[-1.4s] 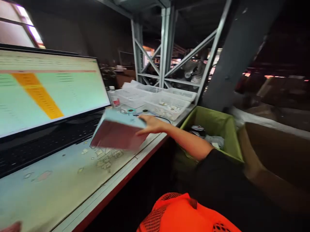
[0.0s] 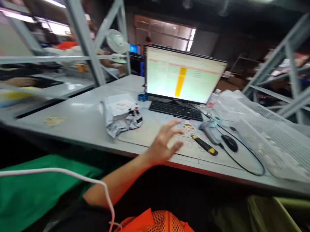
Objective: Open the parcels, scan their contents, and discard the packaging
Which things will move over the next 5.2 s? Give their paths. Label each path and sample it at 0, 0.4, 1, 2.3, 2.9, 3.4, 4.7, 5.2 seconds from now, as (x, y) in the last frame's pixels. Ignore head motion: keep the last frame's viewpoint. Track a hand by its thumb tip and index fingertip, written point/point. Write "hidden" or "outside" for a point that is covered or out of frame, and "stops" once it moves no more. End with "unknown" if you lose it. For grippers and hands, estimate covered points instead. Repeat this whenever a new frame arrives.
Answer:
white and red plastic mailer bag: (121, 115) (122, 114) (159, 136) (172, 142) (172, 142) (170, 143) (152, 120) (153, 125)
black and yellow utility knife: (205, 145) (205, 145) (205, 145) (205, 145) (205, 145) (205, 145) (204, 138) (170, 122)
left hand: (180, 142)/(181, 134) (121, 120)/(115, 111) (137, 143)/(144, 132) (154, 148)/(161, 131) (152, 149)/(157, 131) (151, 148)/(155, 132) (138, 118)/(138, 120) unknown

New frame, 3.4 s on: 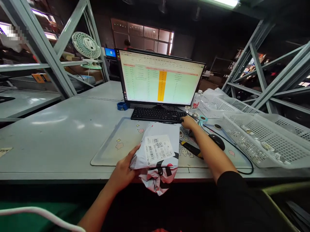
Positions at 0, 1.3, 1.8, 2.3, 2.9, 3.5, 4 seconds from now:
white and red plastic mailer bag: (157, 155) (134, 132) (135, 137) (137, 142) (137, 150) (130, 150) (122, 165)
black and yellow utility knife: (192, 149) (192, 143) (153, 132) (181, 138) (185, 139) stops
brown cardboard box: hidden hidden hidden hidden hidden (123, 156) (114, 164)
left hand: (135, 165)/(139, 145) (117, 132)/(117, 134) unknown
right hand: (182, 121)/(181, 117) (192, 147)/(186, 140) (155, 132)/(148, 130) (184, 141)/(181, 135) (139, 127)/(137, 122) (138, 128)/(141, 128) (103, 148)/(104, 144)

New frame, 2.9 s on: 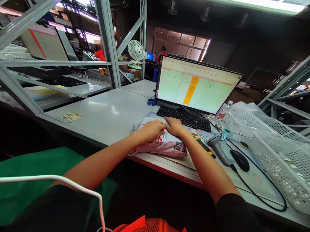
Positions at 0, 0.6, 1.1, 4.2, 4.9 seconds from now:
white and red plastic mailer bag: (161, 140) (157, 137) (153, 145) (167, 196) outside
brown cardboard box: hidden (152, 139) (146, 143) hidden hidden
left hand: (165, 131)/(164, 131) (145, 153)/(139, 159) (142, 153)/(146, 155) unknown
right hand: (164, 122)/(163, 118) (163, 123)/(165, 124) (137, 130)/(137, 128) (170, 213)/(164, 203) unknown

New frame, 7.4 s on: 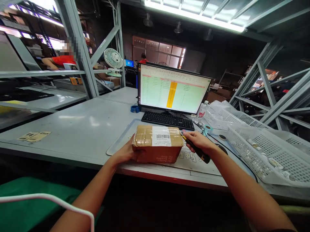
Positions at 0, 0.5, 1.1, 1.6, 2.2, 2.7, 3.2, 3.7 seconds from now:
black and yellow utility knife: (196, 148) (202, 163) (201, 162) (189, 150) (197, 163) (138, 132) (210, 157) (194, 155)
brown cardboard box: (158, 144) (159, 146) (147, 141) (147, 146) (152, 146) (152, 151) (151, 147) (153, 147)
left hand: (145, 151)/(146, 138) (147, 150)/(146, 140) (159, 194)/(148, 165) (139, 154)/(137, 140) (140, 153)/(138, 141) (138, 154)/(133, 132) (136, 152)/(131, 130) (152, 149)/(147, 139)
right hand: (182, 132)/(184, 140) (184, 143)/(189, 151) (189, 143)/(191, 150) (176, 136)/(178, 143) (180, 143)/(185, 151) (136, 133)/(141, 135) (197, 149)/(199, 150) (165, 134)/(163, 130)

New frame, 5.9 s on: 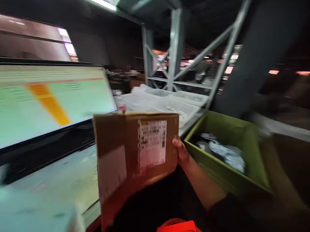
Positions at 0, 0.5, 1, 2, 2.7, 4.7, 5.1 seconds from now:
light blue product box: hidden hidden (61, 181) (60, 179) outside hidden hidden

